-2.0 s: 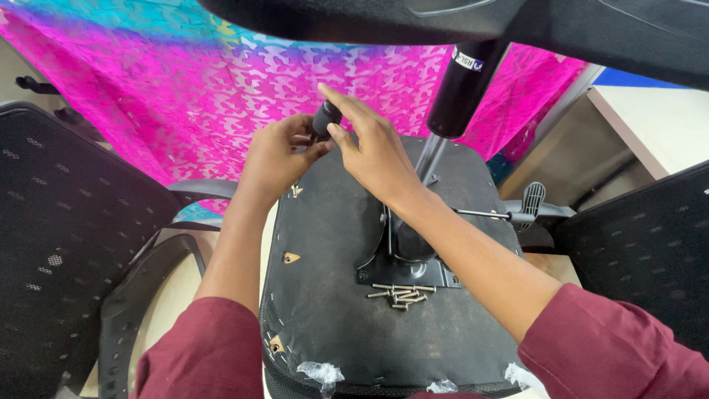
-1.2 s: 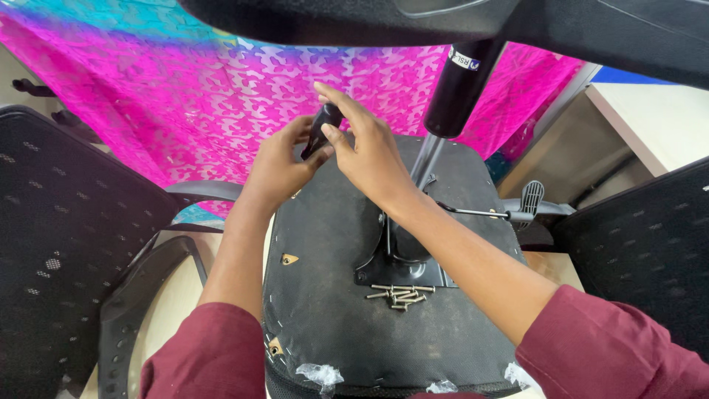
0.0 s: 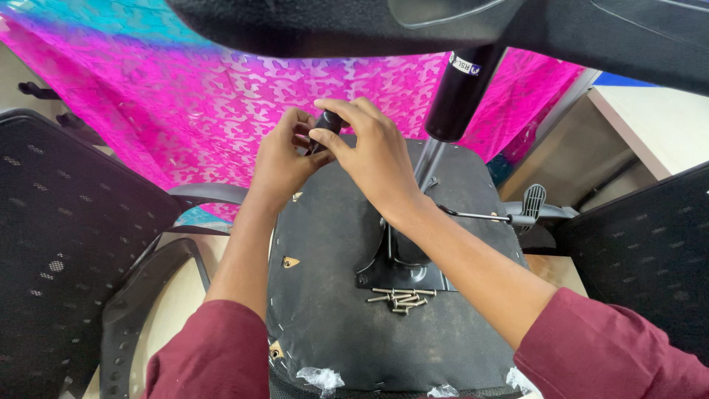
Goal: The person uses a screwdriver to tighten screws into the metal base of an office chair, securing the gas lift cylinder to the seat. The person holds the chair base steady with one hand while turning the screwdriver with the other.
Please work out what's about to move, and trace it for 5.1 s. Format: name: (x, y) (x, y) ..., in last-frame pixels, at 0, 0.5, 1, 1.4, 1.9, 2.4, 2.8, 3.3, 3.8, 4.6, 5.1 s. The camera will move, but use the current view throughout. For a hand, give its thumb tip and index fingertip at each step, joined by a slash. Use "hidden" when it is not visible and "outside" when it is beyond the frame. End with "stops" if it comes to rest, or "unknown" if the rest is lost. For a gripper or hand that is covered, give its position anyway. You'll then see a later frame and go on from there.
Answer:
black-handled screwdriver: (321, 135) (316, 137) (318, 132) (318, 139) (315, 136) (317, 128) (319, 129) (323, 144) (359, 153) (366, 165) (367, 166)
left hand: (333, 156)/(311, 128) (333, 152)/(310, 121) (326, 153)/(316, 119) (328, 158)/(310, 126) (330, 154)/(316, 123) (321, 153)/(314, 125) (325, 152)/(318, 126) (310, 188)/(297, 153) (299, 197)/(292, 193) (300, 197)/(296, 189) (302, 192)/(290, 191)
right hand: (323, 140)/(327, 109) (317, 135)/(311, 98) (317, 125)/(310, 79) (317, 136)/(310, 98) (311, 134)/(302, 89) (314, 127)/(305, 75) (315, 128)/(307, 77) (326, 132)/(323, 97) (373, 143)/(378, 109) (382, 156)/(386, 127) (382, 156)/(386, 129)

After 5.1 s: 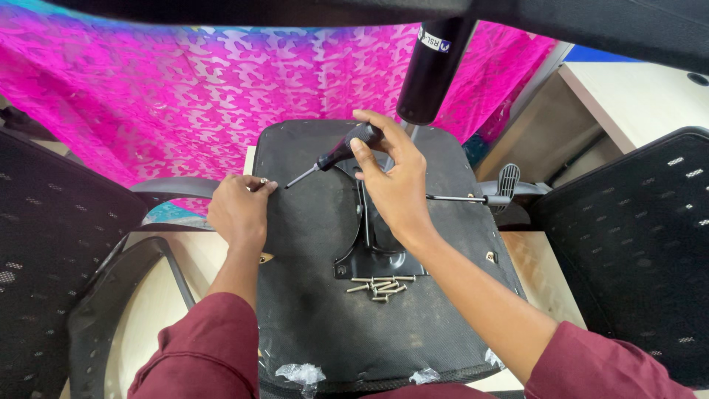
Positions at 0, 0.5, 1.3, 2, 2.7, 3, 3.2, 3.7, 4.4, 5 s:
black-handled screwdriver: (337, 154) (336, 150) (450, 216) (476, 278) stops
silver screw: (261, 183) (266, 183) (339, 275) hidden hidden (338, 282) stops
silver screw: (380, 299) (380, 299) (380, 299) (380, 299) (394, 293) (399, 291) (402, 293) (416, 281) (435, 266) (438, 264)
left hand: (273, 184)/(260, 184) (280, 176)/(268, 178) (339, 280)/(337, 265) (371, 293)/(367, 282) (400, 300)/(399, 290) (405, 296)/(398, 286) (408, 297)/(403, 288) (425, 272)/(427, 252) (439, 268)/(431, 263) (442, 267)/(436, 262)
right hand: (352, 143)/(355, 115) (351, 143)/(356, 111) (507, 185)/(500, 171) (502, 230)/(498, 243) (495, 229)/(496, 238) (494, 230)/(495, 240) (493, 230)/(494, 240) (492, 230)/(495, 240) (496, 232)/(498, 242) (499, 231)/(497, 239)

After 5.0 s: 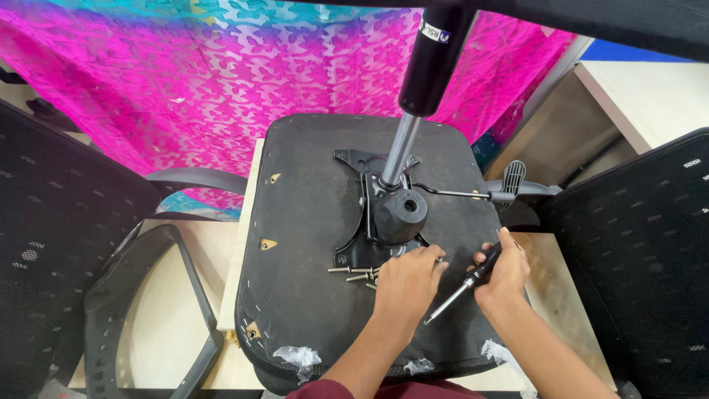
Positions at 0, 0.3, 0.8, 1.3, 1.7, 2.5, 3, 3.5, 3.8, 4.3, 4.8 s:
black-handled screwdriver: (474, 277) (503, 240) (509, 220) (496, 216) (489, 215) (487, 216) (492, 223) (490, 220) (490, 223) (498, 216) (491, 220)
left hand: (444, 263)/(438, 258) (441, 263)/(441, 258) (440, 263)/(439, 256) (445, 265)/(436, 257) (442, 261)/(438, 255) (442, 264)/(438, 258) (458, 263)/(453, 231) (503, 234)/(483, 216) (499, 237)/(485, 204) (502, 231)/(495, 201) (498, 248)/(474, 206)
right hand: (504, 230)/(502, 238) (551, 195)/(549, 184) (540, 180)/(558, 173) (537, 188)/(535, 166) (528, 190)/(520, 165) (524, 194)/(515, 170) (510, 185)/(516, 174) (521, 199)/(512, 178) (495, 195)/(509, 179) (536, 196)/(521, 170) (519, 196)/(518, 175)

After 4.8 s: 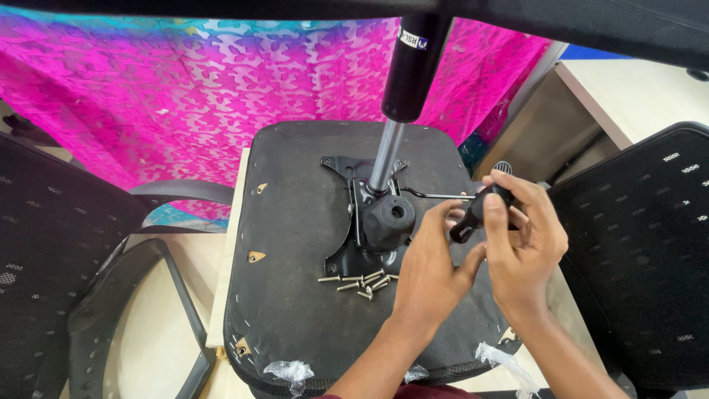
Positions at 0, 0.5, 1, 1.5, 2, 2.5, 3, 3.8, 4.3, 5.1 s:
left hand: (480, 248)/(455, 208) (476, 242)/(458, 221) (466, 235)/(461, 208) (471, 240)/(456, 215) (470, 233)/(453, 192) (473, 236)/(455, 206) (468, 231)/(459, 197) (473, 244)/(449, 201) (469, 235)/(460, 208) (470, 237)/(446, 196)
right hand: (496, 197)/(495, 176) (478, 199)/(483, 181) (494, 203)/(486, 181) (466, 200)/(480, 183) (489, 202)/(478, 177) (473, 196)/(480, 182) (489, 207)/(481, 183) (472, 199)/(478, 180) (485, 203)/(476, 179) (488, 200)/(484, 175)

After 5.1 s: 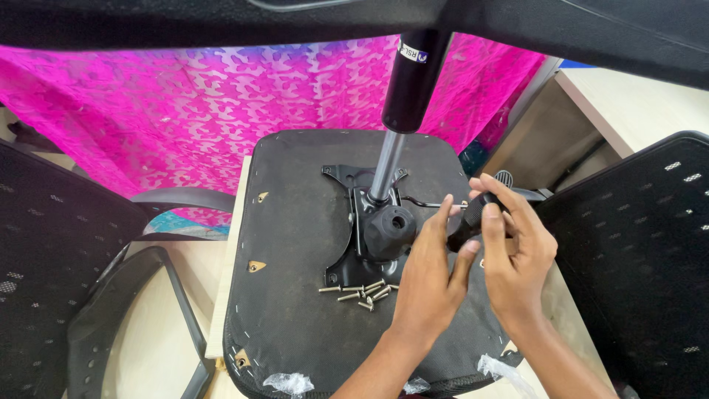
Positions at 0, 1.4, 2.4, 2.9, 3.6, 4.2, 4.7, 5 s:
black-handled screwdriver: (466, 226) (465, 226) (467, 231) (464, 241) stops
left hand: (473, 246)/(448, 205) (472, 245)/(451, 206) (471, 248)/(463, 223) (470, 257)/(450, 222) (469, 259)/(446, 224) (467, 251)/(454, 234) stops
right hand: (490, 210)/(486, 185) (482, 210)/(481, 188) (496, 220)/(484, 197) (467, 211)/(477, 197) (471, 211)/(476, 196) (475, 217)/(479, 194) (492, 219)/(489, 199) (474, 214)/(486, 195)

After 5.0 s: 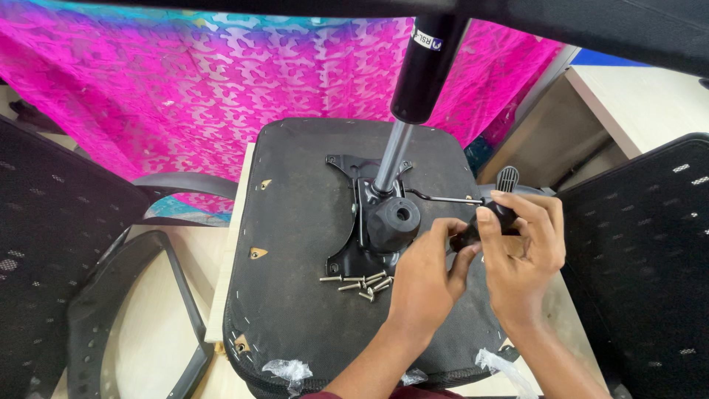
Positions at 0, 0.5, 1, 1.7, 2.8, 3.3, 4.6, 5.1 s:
black-handled screwdriver: (472, 233) (471, 233) (471, 232) (471, 230) (471, 233) (482, 213) (394, 219) (371, 217)
silver screw: (331, 278) (331, 278) (331, 278) (331, 278) (331, 278) (337, 275) (324, 263) (328, 263)
left hand: (476, 248)/(459, 227) (476, 247)/(459, 230) (475, 249)/(459, 230) (468, 248)/(460, 227) (463, 254)/(450, 227) (338, 278)/(334, 272) (331, 263)/(327, 256) (341, 266)/(329, 257)
right hand: (483, 208)/(496, 189) (478, 210)/(494, 194) (498, 217)/(492, 198) (498, 222)/(496, 199) (475, 214)/(495, 196) (506, 178)/(524, 157) (411, 193)/(427, 161) (369, 199)/(379, 167)

